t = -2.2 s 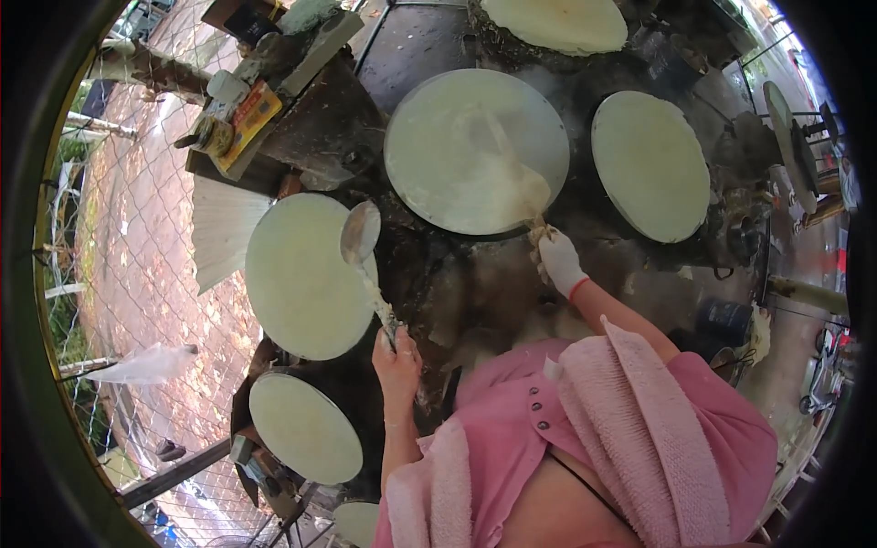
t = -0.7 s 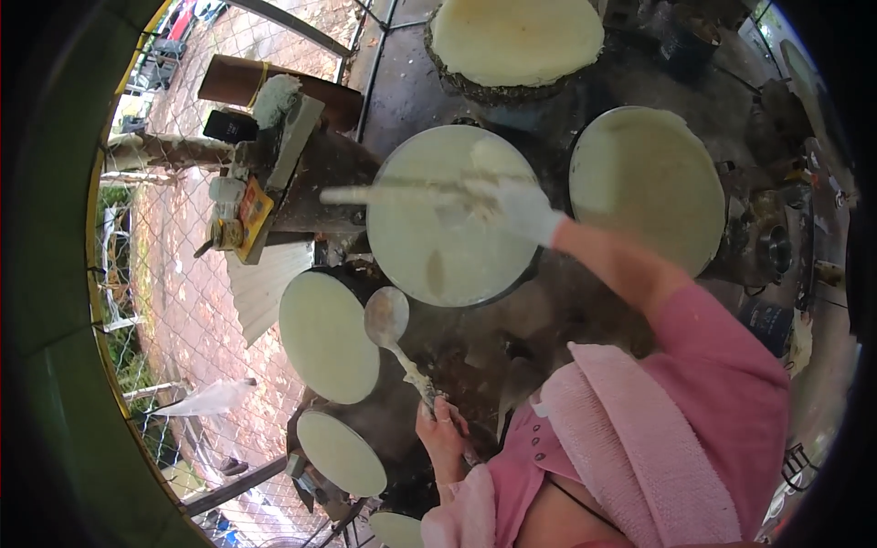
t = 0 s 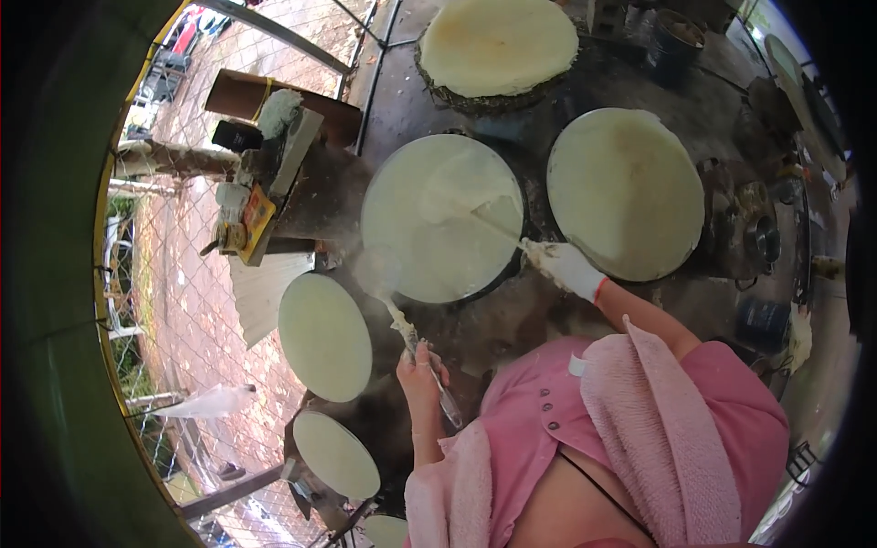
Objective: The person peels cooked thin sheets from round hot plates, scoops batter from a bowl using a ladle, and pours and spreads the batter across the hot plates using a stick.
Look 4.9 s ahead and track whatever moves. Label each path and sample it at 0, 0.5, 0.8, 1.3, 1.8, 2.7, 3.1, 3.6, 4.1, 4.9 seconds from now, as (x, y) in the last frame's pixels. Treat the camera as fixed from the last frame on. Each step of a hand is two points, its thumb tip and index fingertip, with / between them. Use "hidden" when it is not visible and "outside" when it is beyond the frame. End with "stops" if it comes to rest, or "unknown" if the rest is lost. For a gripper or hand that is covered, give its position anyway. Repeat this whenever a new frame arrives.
metal ladle: (401, 323) (404, 284) (419, 242) (430, 277) (377, 287) (427, 344) (420, 354) (411, 366) (421, 416) (542, 516)
long wooden spreading stick: (500, 230) (493, 210) (539, 229) (480, 303) (509, 283) (594, 99) (586, 104) (570, 71) outside (463, 93)
thin round pale sheet: (626, 193) (626, 193) (626, 193) (626, 193) (626, 193) (626, 193) (625, 197) (650, 192) outside (480, 51)
left hand: (420, 343)/(430, 349) (412, 283)/(420, 292) (430, 253)/(432, 258) (437, 287)/(441, 284) (352, 317)/(371, 310) (410, 400)/(437, 390) (407, 402)/(431, 391) (404, 405)/(422, 396) (429, 444)/(442, 434) (568, 535)/(567, 526)
right hand: (537, 251)/(533, 258) (532, 226)/(530, 232) (558, 271)/(553, 261) (495, 310)/(490, 314) (519, 323)/(520, 314) (652, 149)/(644, 115) (667, 156)/(659, 128) (684, 137)/(671, 99) outside (509, 88)/(498, 74)

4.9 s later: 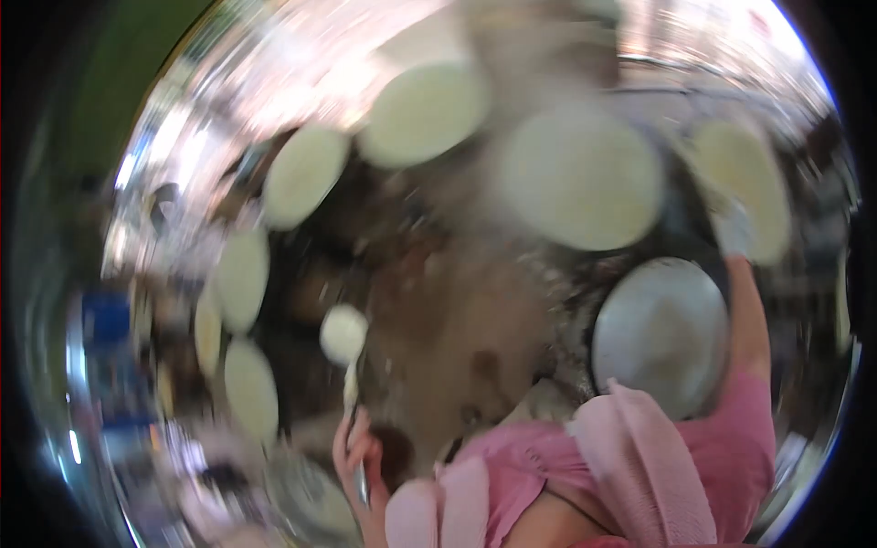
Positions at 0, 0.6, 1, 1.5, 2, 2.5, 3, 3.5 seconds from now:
metal ladle: (351, 390) (327, 510) (342, 468) (360, 499) outside (257, 496) (450, 437) (682, 329)
long wooden spreading stick: (696, 171) (335, 436) (329, 475) (344, 509) (286, 514) (375, 403) (616, 419) (705, 357)
left hand: (339, 427)/(351, 421) (336, 515)/(345, 515) (355, 482)/(358, 481) (365, 502)/(368, 503) outside (272, 509)/(283, 510) (425, 449)/(433, 462) (681, 341)/(668, 350)
right hand: (714, 211)/(721, 198) (387, 451)/(382, 437) (344, 482)/(342, 483) (366, 520)/(369, 521) (366, 539)/(349, 523) (430, 462)/(423, 442) (572, 493)/(594, 478) (653, 426)/(676, 416)

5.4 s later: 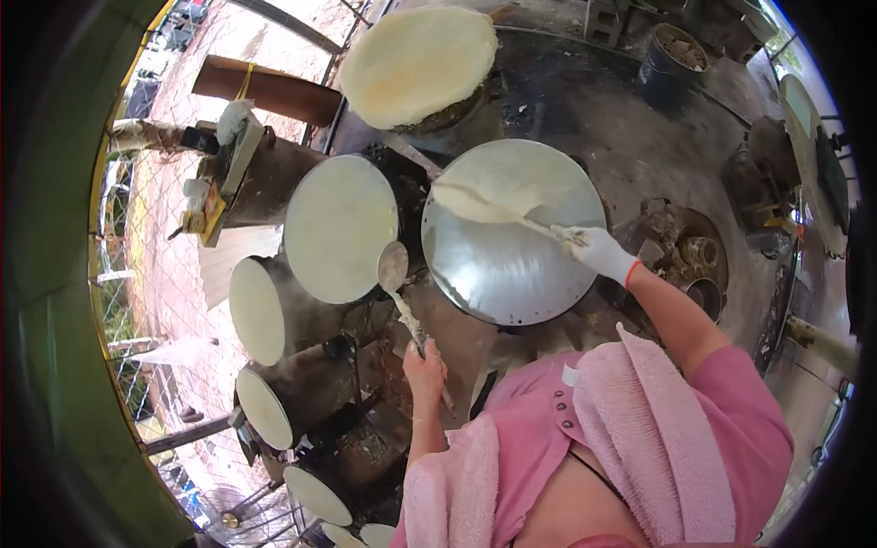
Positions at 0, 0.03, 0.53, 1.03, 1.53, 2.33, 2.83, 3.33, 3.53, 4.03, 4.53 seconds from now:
metal ladle: (408, 318) (409, 320) (420, 336) (420, 289) (482, 341) (389, 366) (435, 373) (453, 371) (460, 377) (475, 324) (518, 249)
long wooden spreading stick: (514, 216) (508, 220) (507, 228) (520, 198) (560, 248) (533, 273) (518, 295) (572, 249) (529, 180) (584, 254) (592, 274)
left hand: (427, 340)/(429, 348) (428, 341)/(430, 349) (437, 358)/(439, 367) (433, 322)/(424, 325) (480, 377)/(473, 374) (408, 392)/(410, 396) (457, 395)/(459, 401) (479, 395)/(481, 401) (484, 400)/(485, 406) (488, 340)/(490, 350) (520, 254)/(521, 264)
right hand: (575, 239)/(566, 226) (573, 243)/(563, 229) (576, 231)/(562, 222) (578, 221)/(566, 207) (590, 301)/(587, 302) (537, 325)/(540, 325) (580, 325)/(584, 321) (610, 279)/(614, 253) (590, 208)/(596, 181) (614, 297)/(605, 286) (601, 314)/(594, 306)

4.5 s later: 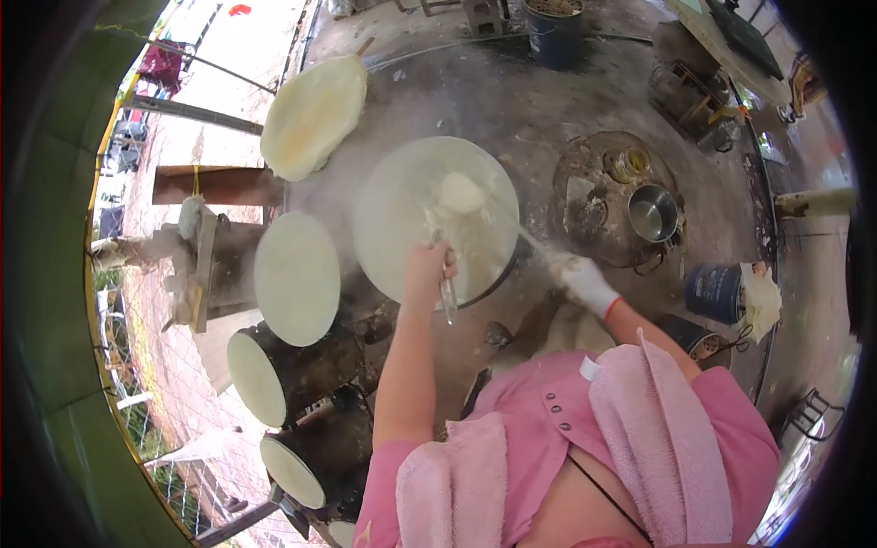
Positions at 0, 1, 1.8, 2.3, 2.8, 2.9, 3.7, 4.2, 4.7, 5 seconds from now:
metal ladle: (437, 240) (380, 341) (356, 533) outside outside outside outside outside outside outside
long wooden spreading stick: (523, 236) (487, 190) (331, 425) (311, 427) (324, 483) (329, 509) (246, 503) (258, 485) (306, 439) (289, 439)
thin round lightly browned sheet: (292, 471) (292, 471) (292, 471) (292, 471) (297, 478) (292, 481) (260, 465) (290, 478) stops
left hand: (441, 244)/(446, 252) (379, 374)/(395, 365) (369, 539)/(374, 531) outside outside outside outside outside outside outside
right hand: (549, 269)/(541, 265) (540, 239)/(533, 222) (369, 409)/(351, 402) (329, 410)/(319, 405) (327, 470)/(325, 464) (332, 496)/(324, 486) (237, 475)/(236, 475) (264, 474)/(254, 472) (316, 421)/(312, 416) (300, 423)/(295, 421)

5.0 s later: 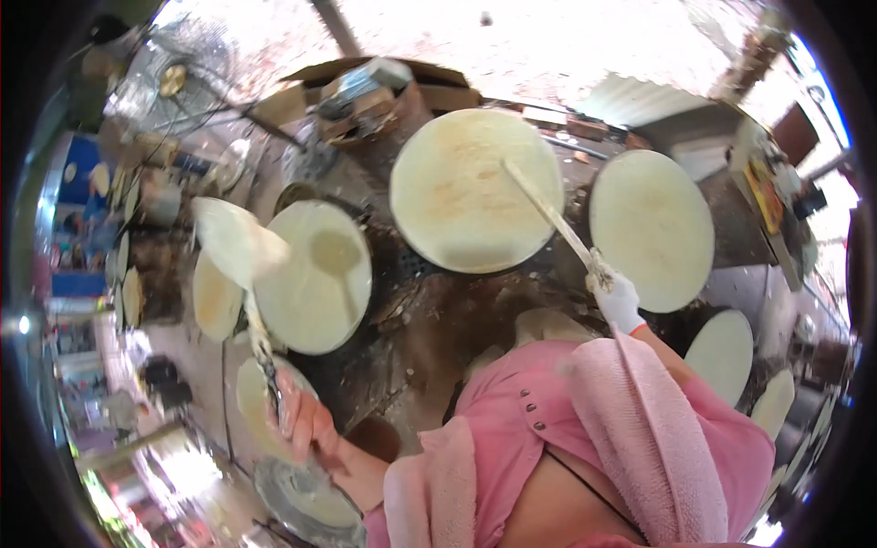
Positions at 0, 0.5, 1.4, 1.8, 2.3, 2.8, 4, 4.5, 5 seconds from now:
metal ladle: (258, 336) (310, 442) (324, 547) (298, 523) (273, 492) (258, 443) (297, 471) (315, 482) (327, 486)
long wooden spreading stick: (552, 216) (453, 249) (292, 458) (151, 377) (196, 214) (226, 213) (290, 372) (285, 393) (275, 376)
thin round golden-centred sheet: (267, 404) (267, 404) (275, 416) (207, 374) (208, 286) (223, 282) stops
left hand: (272, 386)/(290, 377) (326, 456)/(340, 448) outside (313, 542)/(313, 531) (288, 515)/(286, 505) (265, 461)/(276, 457) (315, 481)/(314, 479) (334, 488)/(337, 490) (345, 490)/(346, 491)
right hand: (588, 284)/(588, 265) (525, 267)/(514, 251) (307, 423)/(291, 422) (170, 360)/(163, 352) (213, 241)/(214, 232) (244, 228)/(253, 208) (326, 388)/(330, 384) (311, 377)/(304, 375) (301, 360)/(298, 357)

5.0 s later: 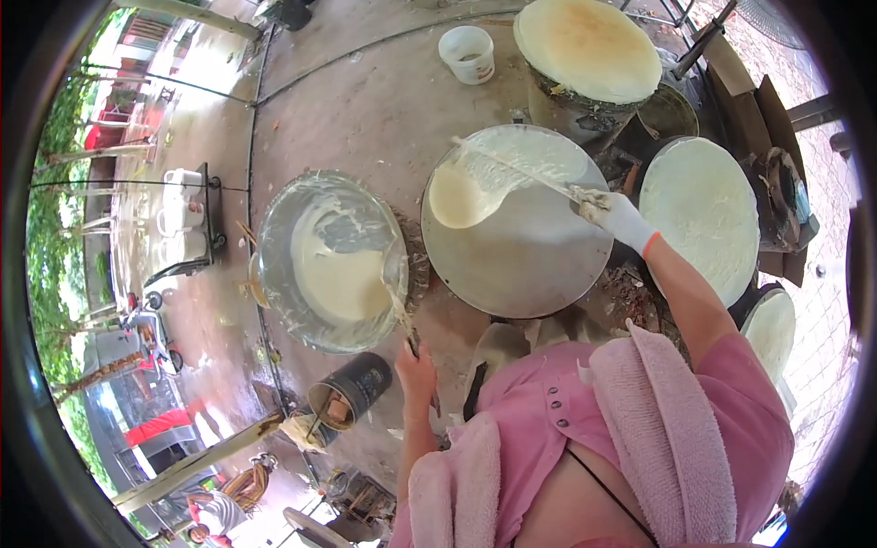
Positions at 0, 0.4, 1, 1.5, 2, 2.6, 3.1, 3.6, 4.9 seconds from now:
metal ladle: (403, 312) (415, 263) (469, 325) (369, 331) (397, 342) (430, 354) (435, 359) (453, 333) (468, 289)
long wooden spreading stick: (523, 173) (520, 179) (556, 247) (530, 251) (552, 231) (558, 243) (505, 192) (591, 241) (554, 266)
left hand: (423, 342)/(417, 340) (423, 295)/(414, 296) (455, 368)/(449, 363) (383, 361)/(382, 364) (416, 371)/(414, 376) (456, 387)/(453, 391) (457, 390)/(455, 396) (473, 366)/(471, 375) (472, 300)/(472, 306)
right hand: (582, 219)/(573, 206) (580, 217)/(570, 205) (564, 323)/(556, 321) (517, 310)/(522, 309) (563, 302)/(566, 304) (594, 297)/(604, 274) (576, 241)/(577, 212) (615, 283)/(607, 297) (568, 313)/(565, 304)

